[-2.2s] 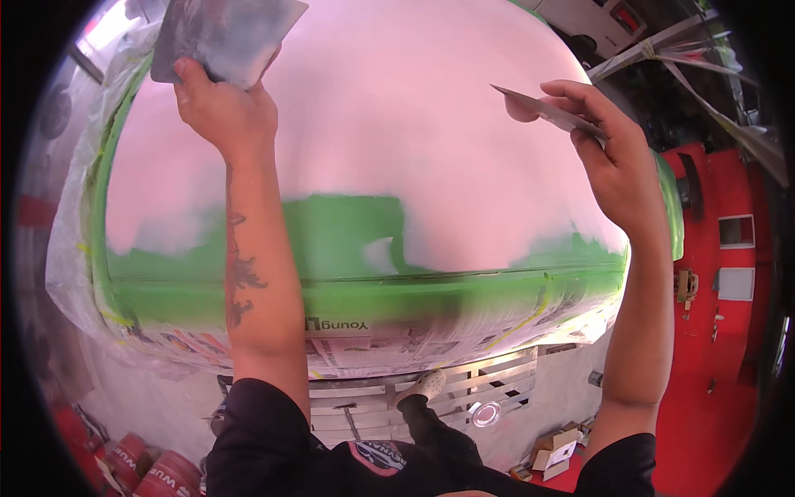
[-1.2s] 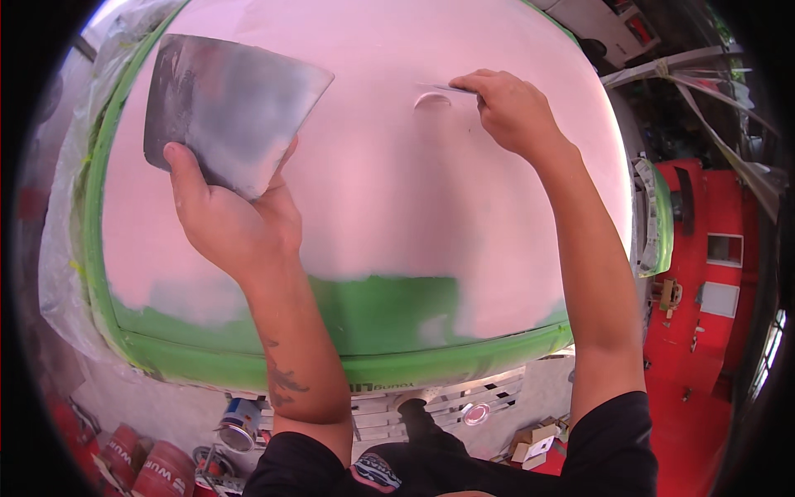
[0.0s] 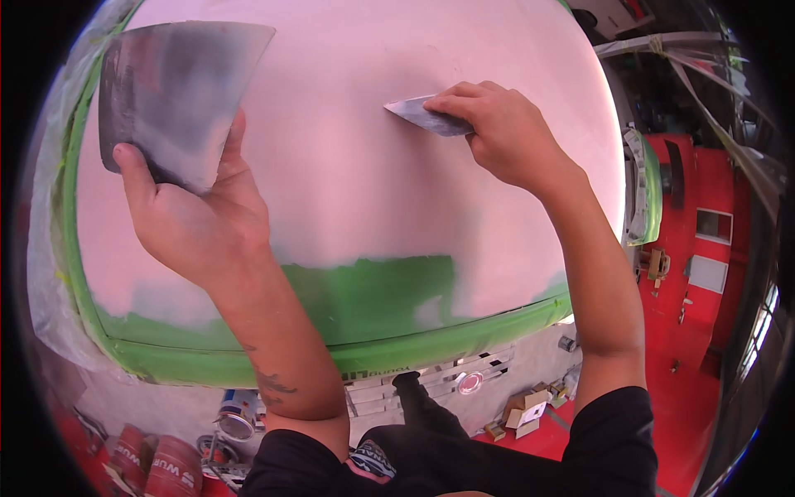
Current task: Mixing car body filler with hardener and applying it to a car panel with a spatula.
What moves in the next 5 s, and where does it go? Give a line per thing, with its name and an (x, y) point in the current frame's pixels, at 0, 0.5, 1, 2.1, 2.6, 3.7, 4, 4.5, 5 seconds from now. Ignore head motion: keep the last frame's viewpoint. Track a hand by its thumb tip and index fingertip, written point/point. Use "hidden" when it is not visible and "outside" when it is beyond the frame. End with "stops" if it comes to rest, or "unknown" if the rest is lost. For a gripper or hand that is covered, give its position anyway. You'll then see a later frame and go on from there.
large metal putty plate: (181, 99) (178, 97) (185, 94) (197, 88) (197, 85) (413, 95) (441, 90) (279, 67) (284, 72)
small metal filler spatula: (431, 116) (468, 187) (502, 232) (469, 87) (496, 145) (505, 177) (552, 149) (501, 60) (494, 64)
left hand: (123, 157)/(147, 106) (121, 150)/(145, 98) (125, 144)/(152, 97) (127, 147)/(161, 89) (125, 143)/(161, 77) (352, 64)/(387, 63) (416, 94)/(406, 87) (189, 88)/(220, 82) (200, 78)/(221, 70)
right hand: (478, 121)/(436, 106) (510, 214)/(460, 180) (537, 249)/(497, 222) (514, 100)/(471, 77) (536, 163)/(493, 139) (481, 204)/(474, 161) (568, 184)/(540, 131) (539, 73)/(504, 55) (527, 76)/(495, 62)

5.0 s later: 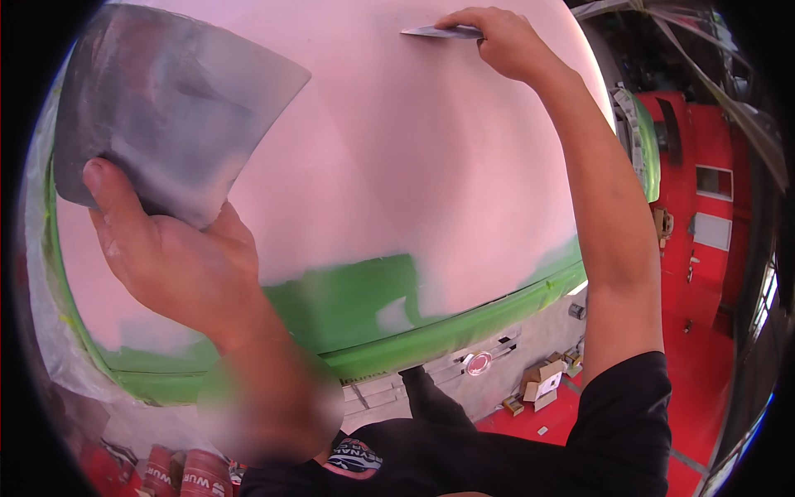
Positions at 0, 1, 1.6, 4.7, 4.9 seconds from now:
large metal putty plate: (171, 112) (169, 113) (312, 95) hidden (143, 135)
small metal filler spatula: (445, 32) (521, 171) (479, 183) (572, 132) (552, 62)
left hand: (88, 160)/(122, 127) (88, 160)/(117, 120) (190, 100)/(244, 62) unknown
right hand: (484, 39)/(445, 30) (554, 191)/(514, 168) (451, 212)/(418, 169) (595, 151)/(567, 153) (573, 77)/(538, 70)

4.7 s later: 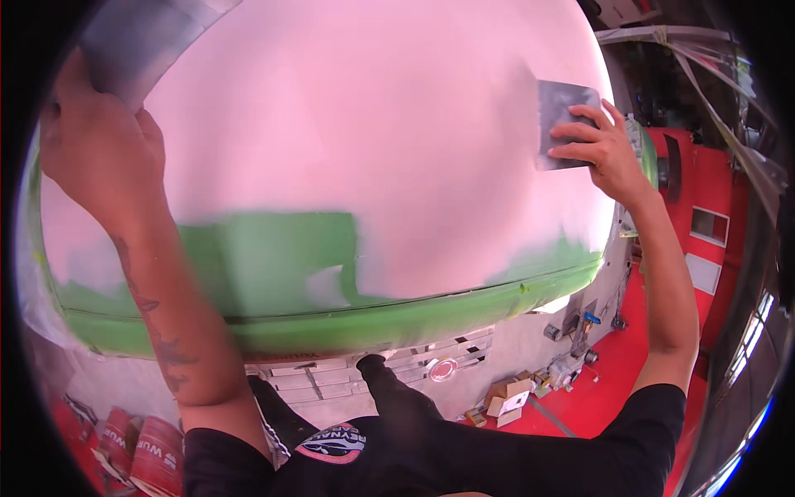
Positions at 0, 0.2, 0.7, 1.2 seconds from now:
small metal filler spatula: (569, 124) (553, 42) outside outside
right hand: (593, 148)/(561, 146) (575, 61)/(536, 47) outside outside

